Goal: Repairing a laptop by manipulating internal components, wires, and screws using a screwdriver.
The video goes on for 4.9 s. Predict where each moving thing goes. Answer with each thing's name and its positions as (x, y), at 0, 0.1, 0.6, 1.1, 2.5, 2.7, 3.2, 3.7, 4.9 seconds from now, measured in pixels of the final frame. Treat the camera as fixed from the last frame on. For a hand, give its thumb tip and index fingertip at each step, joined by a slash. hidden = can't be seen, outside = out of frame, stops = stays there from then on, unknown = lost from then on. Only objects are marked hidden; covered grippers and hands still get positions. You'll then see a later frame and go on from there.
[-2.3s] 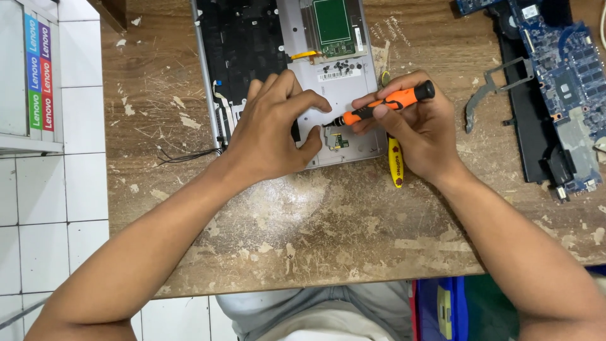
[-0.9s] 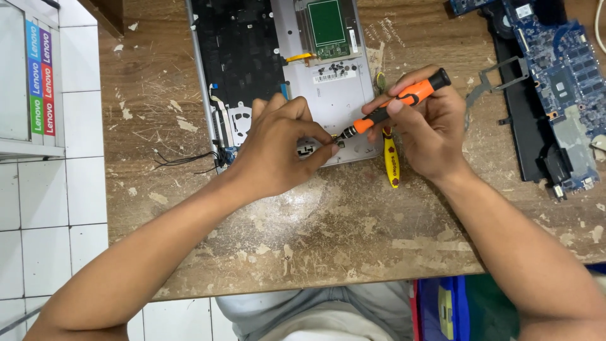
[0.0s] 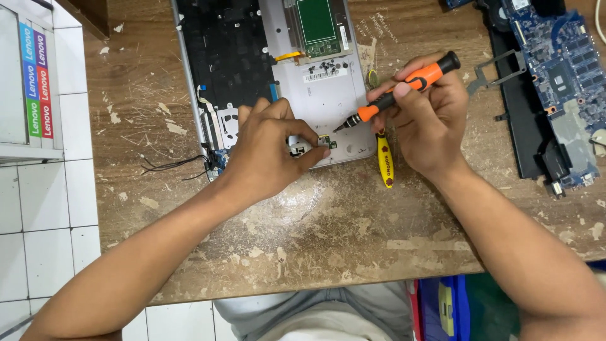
orange and black screwdriver: (400, 92) (401, 91) (390, 95) (388, 98) (384, 98) (382, 99) (382, 97) (382, 96) (384, 90)
left hand: (329, 156)/(319, 145) (330, 157)/(316, 146) (327, 157)/(322, 131) (324, 152)/(319, 130) (321, 149)/(320, 131) (320, 150)/(316, 133) (323, 151)/(313, 131) (323, 138)/(320, 132) (308, 112)/(313, 109)
right hand: (400, 86)/(402, 80) (400, 84)/(402, 78) (391, 89)/(391, 82) (388, 89)/(390, 83) (384, 91)/(385, 86) (383, 91)/(384, 85) (383, 88)/(383, 84) (384, 88)/(383, 80) (389, 92)/(393, 77)

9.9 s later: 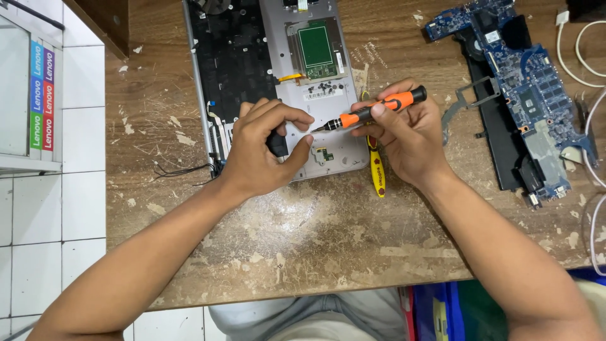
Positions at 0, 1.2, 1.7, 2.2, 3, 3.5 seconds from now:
orange and black screwdriver: (371, 112) (351, 116) (342, 118) (338, 123) (324, 127) (318, 129)
left hand: (309, 136)/(312, 125) (321, 157)/(310, 128) (324, 162)/(312, 127) (325, 165)/(311, 129) (323, 163)/(310, 131) (318, 164)/(303, 140)
right hand: (378, 108)/(381, 97) (344, 127)/(372, 78) (336, 126)/(359, 79) (332, 130)/(353, 87) (325, 140)/(328, 107) (317, 137)/(308, 98)

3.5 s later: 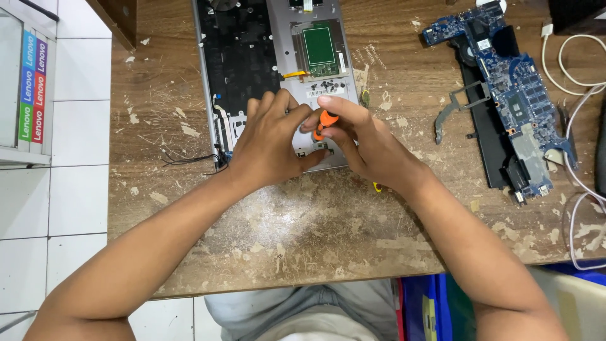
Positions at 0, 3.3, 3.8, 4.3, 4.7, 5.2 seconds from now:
orange and black screwdriver: (325, 121) (320, 122) (323, 116) (324, 111) stops
right hand: (322, 129)/(317, 91) (318, 135)/(322, 101) (318, 129)/(322, 96) (316, 132)/(317, 88) (328, 130)/(317, 87) (329, 126)/(320, 76)

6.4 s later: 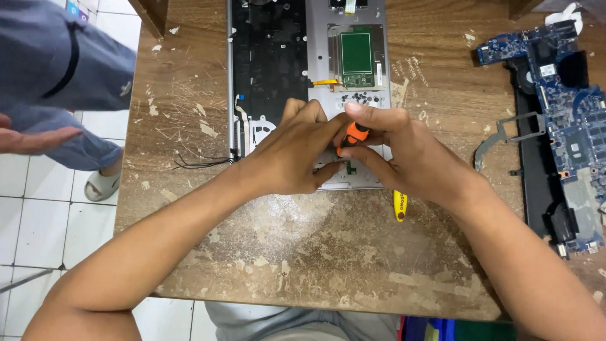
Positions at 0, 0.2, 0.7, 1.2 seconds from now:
orange and black screwdriver: (352, 137) (352, 138) (346, 148) (348, 143)
left hand: (340, 171)/(342, 145) (345, 171)/(340, 149) (342, 171)/(364, 113) (342, 175)/(359, 118)
right hand: (349, 154)/(351, 111) (350, 153)/(350, 112) (349, 158)/(333, 123) (347, 157)/(343, 119)

